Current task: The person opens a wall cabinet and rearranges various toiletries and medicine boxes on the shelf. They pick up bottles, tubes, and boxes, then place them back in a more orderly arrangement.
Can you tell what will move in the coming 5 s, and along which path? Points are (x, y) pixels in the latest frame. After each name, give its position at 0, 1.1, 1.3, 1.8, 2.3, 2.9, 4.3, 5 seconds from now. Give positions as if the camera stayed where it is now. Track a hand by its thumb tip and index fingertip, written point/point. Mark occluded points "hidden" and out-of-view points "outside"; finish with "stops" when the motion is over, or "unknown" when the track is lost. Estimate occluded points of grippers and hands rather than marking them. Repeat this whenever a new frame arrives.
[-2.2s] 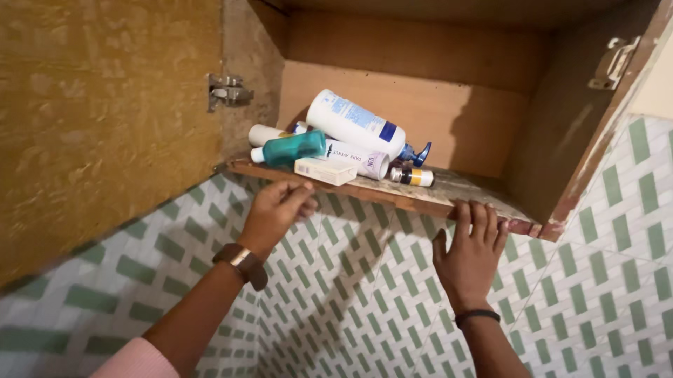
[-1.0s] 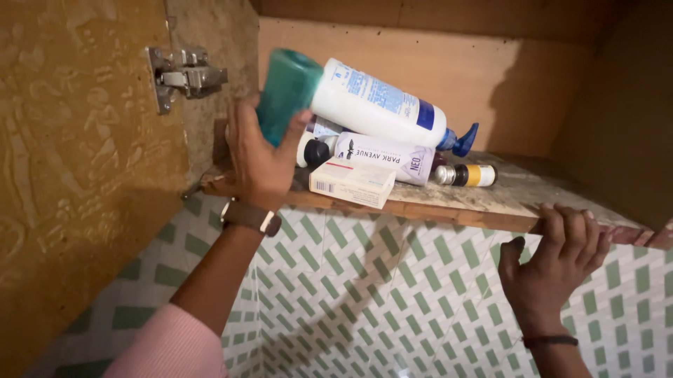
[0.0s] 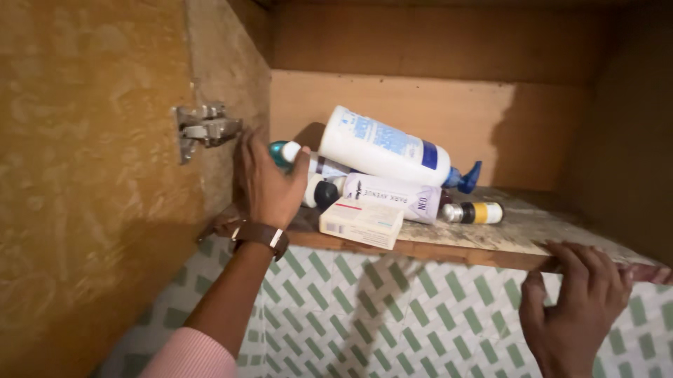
teal mouthwash bottle with white cap: (282, 153) (290, 158) (300, 163) (296, 160) (303, 160) stops
large Clinic Plus shampoo pump bottle: (389, 149) (438, 116) (484, 122) (497, 133) (489, 129) (501, 129) (563, 132) (557, 140)
left hand: (306, 151)/(260, 123) (319, 165)/(296, 134) (321, 165)/(297, 135) (318, 165)/(295, 140) (322, 166)/(301, 141) (321, 167)/(302, 144) (324, 167)/(304, 151) (322, 169)/(306, 159)
right hand: (537, 279)/(554, 250) (514, 145)/(538, 130) (610, 76)/(590, 89) (570, 83)/(579, 68) (481, 141)/(539, 119) (479, 149)/(540, 118) (513, 157)/(524, 153) (461, 177)/(475, 186)

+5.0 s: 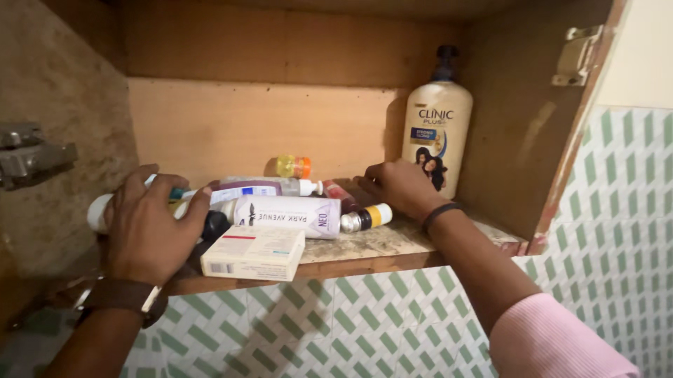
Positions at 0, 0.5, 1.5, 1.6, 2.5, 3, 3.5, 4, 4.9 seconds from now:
teal mouthwash bottle with white cap: (177, 194) (176, 196) (164, 187) (164, 188) (146, 192) (152, 192) (157, 194) stops
white Park Avenue spray can: (281, 216) (281, 216) (281, 216) (281, 216) (270, 206) (377, 135) (377, 164) (376, 161) (336, 189)
left hand: (204, 196)/(183, 186) (206, 198)/(185, 190) (189, 180)/(162, 169) (184, 182)/(157, 170) (170, 191)/(136, 176) (175, 193)/(147, 179) (180, 196)/(150, 179) (179, 197)/(151, 182) (184, 198)/(156, 182)
right hand: (360, 182)/(374, 188) (365, 184)/(376, 191) (359, 184)/(370, 188) (356, 179)/(364, 182) (280, 207)/(283, 182) (377, 138)/(393, 128) (380, 167)/(401, 159) (384, 185)/(409, 166) (309, 202)/(310, 183)

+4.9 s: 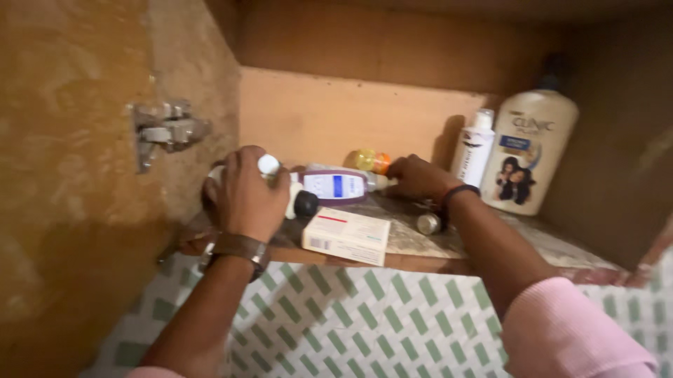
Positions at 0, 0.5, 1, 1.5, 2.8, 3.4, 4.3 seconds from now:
clear Himalaya face wash pump bottle: (355, 176) (349, 162) (391, 126) (457, 154) (426, 157) (439, 162) (441, 157)
right hand: (383, 192)/(385, 174) (392, 164)/(397, 143) (434, 128)/(445, 107) (498, 139)/(491, 116) (433, 123)/(443, 125) (437, 152)/(451, 132) (425, 178)/(428, 192)

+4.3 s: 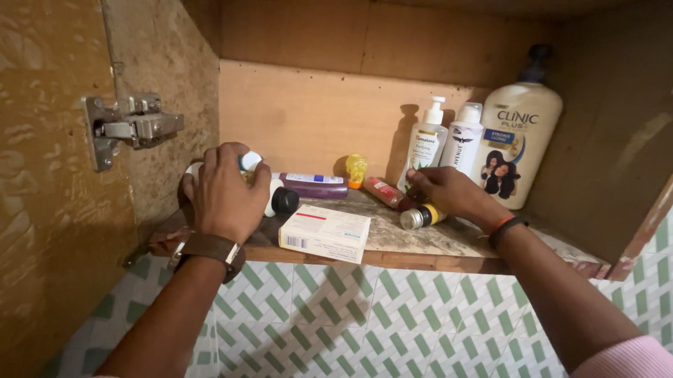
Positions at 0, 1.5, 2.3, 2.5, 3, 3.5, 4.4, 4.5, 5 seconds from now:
teal mouthwash bottle with white cap: (248, 162) (261, 163) (259, 165) (252, 163) (246, 165) (245, 169) (243, 180) stops
white medicine box with red stripe: (325, 233) (325, 233) (392, 72) (295, 122) (285, 152) stops
cream bottle with black cap: (265, 195) (265, 195) (265, 195) (265, 195) (269, 193) (412, 125) (391, 154) (395, 151) (405, 157)
small brown bottle with yellow label: (423, 216) (423, 216) (423, 216) (423, 216) (423, 216) (423, 216) (420, 214) (422, 210) (323, 200)
left hand: (262, 167)/(244, 151) (249, 153)/(240, 150) (248, 163)/(240, 150) (244, 163)/(236, 147) (242, 156)/(228, 149) (256, 158)/(235, 149) (432, 220)/(416, 201) (426, 217)/(420, 203) (321, 208)/(313, 191)
right hand: (410, 173)/(413, 188) (399, 177)/(406, 189) (390, 101)/(406, 86) (293, 127)/(322, 97) (276, 212)/(290, 179) (443, 147)/(458, 128) (398, 139)/(411, 124) (411, 134)/(425, 124) (415, 124)/(437, 103)

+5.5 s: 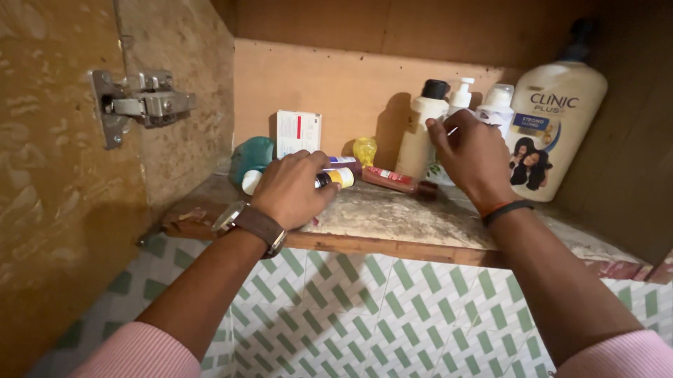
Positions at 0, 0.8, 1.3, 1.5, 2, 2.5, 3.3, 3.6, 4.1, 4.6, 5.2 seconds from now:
small brown bottle with yellow label: (333, 180) (336, 178) (336, 178) (337, 177) (336, 179) (335, 179) (333, 177) (325, 165) (332, 161) stops
small red bottle with dark cap: (397, 182) (397, 182) (397, 182) (397, 182) (397, 182) (397, 182) (390, 174) (390, 177) (386, 168) (355, 188) (352, 185)
purple Nivea bottle with white cap: (341, 166) (341, 166) (341, 166) (341, 166) (341, 166) (341, 166) (341, 166) (341, 166) (341, 166) (326, 165) (358, 145)
left hand: (335, 186)/(326, 169) (336, 186)/(324, 172) (336, 186)/(326, 173) (337, 185)/(325, 172) (337, 188)/(326, 174) (338, 188)/(325, 174) (328, 190)/(321, 137) (326, 162)/(309, 115) (300, 174)/(293, 144) (301, 177)/(286, 167) (321, 153)/(323, 131)
right hand: (431, 124)/(446, 135) (413, 162)/(439, 163) (415, 151)/(425, 156) (414, 155)/(424, 160) (401, 158)/(401, 143) (404, 149)/(405, 135) (403, 152)/(416, 165) (390, 168)/(408, 175) (399, 167)/(407, 157) (370, 193)/(356, 158) (381, 163)/(406, 143)

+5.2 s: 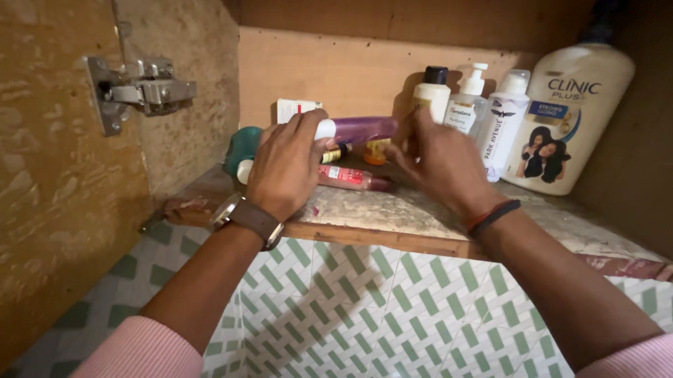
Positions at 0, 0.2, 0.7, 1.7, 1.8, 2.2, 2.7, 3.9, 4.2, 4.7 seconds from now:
small red bottle with dark cap: (352, 178) (352, 178) (348, 173) (351, 162) (351, 162) hidden hidden hidden hidden hidden
purple Nivea bottle with white cap: (355, 130) (371, 141) (416, 101) (404, 122) (397, 120) (391, 120) stops
small yellow bottle with orange cap: (375, 152) (375, 152) (375, 152) (375, 152) (374, 133) (378, 136) (367, 128) (374, 123) (378, 125) (366, 136)
left hand: (323, 141)/(325, 117) (332, 146)/(341, 119) (344, 181)/(329, 156) (355, 142)/(340, 126) (364, 139)/(355, 125) (370, 149)/(372, 124) (368, 148)/(370, 118) (372, 142)/(375, 111) (375, 143)/(382, 113) (362, 140)/(362, 118)
right hand: (386, 151)/(413, 131) (382, 157)/(393, 101) (404, 124)/(429, 103) (403, 158)/(416, 163) (405, 157)/(415, 162) (401, 159)/(405, 146) (399, 161)/(395, 139) (408, 156)/(420, 162) (403, 155)/(407, 143) (405, 152)/(411, 132)

